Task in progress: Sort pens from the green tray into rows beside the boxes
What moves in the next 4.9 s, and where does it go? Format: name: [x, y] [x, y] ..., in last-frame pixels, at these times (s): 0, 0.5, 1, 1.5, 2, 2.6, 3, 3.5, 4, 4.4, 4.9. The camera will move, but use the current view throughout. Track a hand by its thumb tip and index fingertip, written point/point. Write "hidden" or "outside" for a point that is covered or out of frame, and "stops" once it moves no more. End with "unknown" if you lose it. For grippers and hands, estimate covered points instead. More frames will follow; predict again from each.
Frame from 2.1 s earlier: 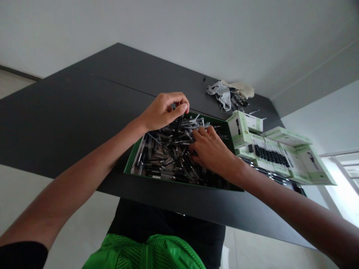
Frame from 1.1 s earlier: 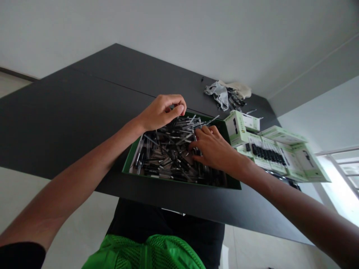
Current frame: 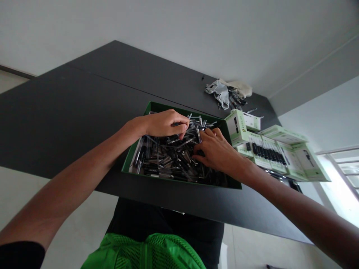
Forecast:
short black pen piece: [177, 124] [177, 123] [177, 123] [177, 124] [179, 120] [183, 114] [183, 112] [189, 117] [213, 116] [302, 156] [289, 160]
left hand: [188, 129]/[181, 139] [189, 129]/[182, 138] [189, 129]/[181, 138] [189, 129]/[181, 138] [193, 123]/[187, 132] [195, 124]/[191, 123] [195, 125]/[185, 122] [196, 121]/[189, 120] [189, 94]/[194, 97] [188, 91]/[196, 95] [189, 94]/[197, 97]
right hand: [193, 155]/[196, 153] [190, 156]/[188, 154] [193, 161]/[190, 159] [194, 163]/[193, 160] [193, 155]/[198, 153] [208, 111]/[202, 115] [191, 108]/[185, 114] [189, 126]/[188, 119] [212, 122]/[208, 118] [301, 152]/[296, 150] [290, 158]/[288, 159]

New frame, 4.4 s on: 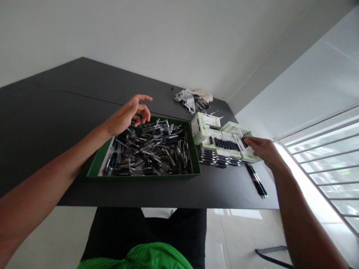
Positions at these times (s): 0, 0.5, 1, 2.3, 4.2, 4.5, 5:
black and clear pen: hidden hidden hidden hidden [147, 141] [159, 134] [157, 134]
left hand: [141, 100]/[154, 103] [143, 102]/[155, 105] [147, 107]/[156, 110] [151, 126]/[157, 129] unknown
right hand: [243, 139]/[242, 139] [242, 145]/[242, 147] [244, 136]/[240, 136] [156, 159]/[156, 163] [158, 141]/[150, 142] [165, 130]/[158, 133] [157, 131]/[158, 134]

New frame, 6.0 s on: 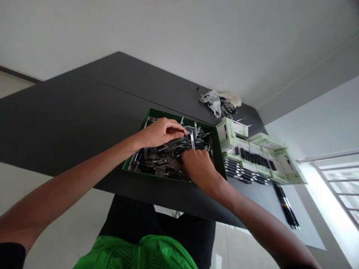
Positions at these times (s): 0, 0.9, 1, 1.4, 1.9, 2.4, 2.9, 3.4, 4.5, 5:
black and clear pen: [178, 133] [186, 132] [187, 132] [187, 137] [187, 147] [255, 168] [250, 155] [253, 160] [248, 167] [250, 169]
left hand: [184, 136]/[187, 136] [190, 134]/[184, 138] [190, 135]/[185, 139] [191, 140]/[180, 147] [190, 152]/[178, 156] [189, 127]/[190, 135] [189, 125]/[189, 133] [189, 125]/[188, 134] stops
right hand: [185, 160]/[186, 163] [189, 136]/[184, 135] [189, 135]/[184, 131] [188, 136]/[181, 136] [187, 151]/[185, 149] [247, 166]/[243, 163] [244, 150]/[242, 150] [245, 157]/[243, 157] [240, 162]/[236, 163] [240, 165]/[237, 164]

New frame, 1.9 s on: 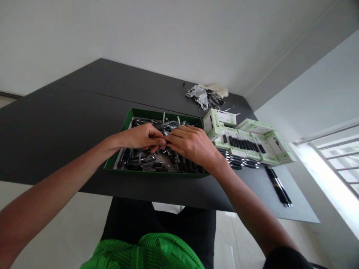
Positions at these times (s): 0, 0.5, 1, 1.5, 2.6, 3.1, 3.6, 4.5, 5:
black and clear pen: [167, 140] [235, 151] [236, 141] [238, 146] [235, 153] [236, 155] [236, 153] [235, 153] [242, 168]
left hand: [169, 144]/[161, 150] [165, 120]/[171, 129] [165, 118]/[170, 127] [164, 117]/[169, 128] [163, 116]/[168, 128] stops
right hand: [167, 143]/[167, 143] [227, 151]/[224, 149] [230, 137]/[229, 138] [231, 143]/[230, 144] [226, 150]/[224, 151] [227, 152]/[224, 151] [227, 151]/[224, 151] [226, 151]/[224, 150] [233, 165]/[231, 163]

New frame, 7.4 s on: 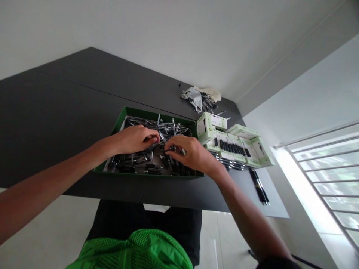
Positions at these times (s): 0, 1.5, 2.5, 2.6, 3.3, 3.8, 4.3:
left hand: [157, 140]/[158, 143] [154, 153]/[159, 155] [162, 159]/[173, 163] [162, 161]/[171, 164] [155, 158]/[152, 160] [158, 159]/[155, 160] [180, 159]/[192, 158]
right hand: [169, 153]/[168, 153] [178, 161]/[174, 160] [188, 144]/[179, 146] [185, 147]/[176, 149] [177, 161]/[179, 162] [173, 158]/[176, 162] [207, 130]/[198, 133]

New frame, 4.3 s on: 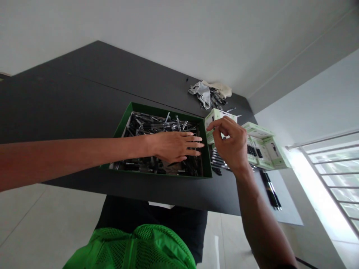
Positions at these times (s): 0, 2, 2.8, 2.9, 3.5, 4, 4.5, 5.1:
clear pen with black grip: hidden [159, 153] [156, 149] [152, 142] hidden hidden hidden hidden
left hand: [186, 158]/[198, 157] [158, 140]/[160, 144] [156, 136]/[158, 153] [148, 129]/[157, 146] [176, 152]/[181, 161] [166, 147]/[167, 154] [151, 142]/[169, 146] [174, 147]/[184, 155]
right hand: [217, 128]/[206, 132] [190, 145]/[182, 147] [190, 144]/[181, 145] [190, 144]/[182, 144] [192, 139]/[185, 142] [194, 138]/[185, 141] [203, 131]/[192, 134] [208, 129]/[195, 131]

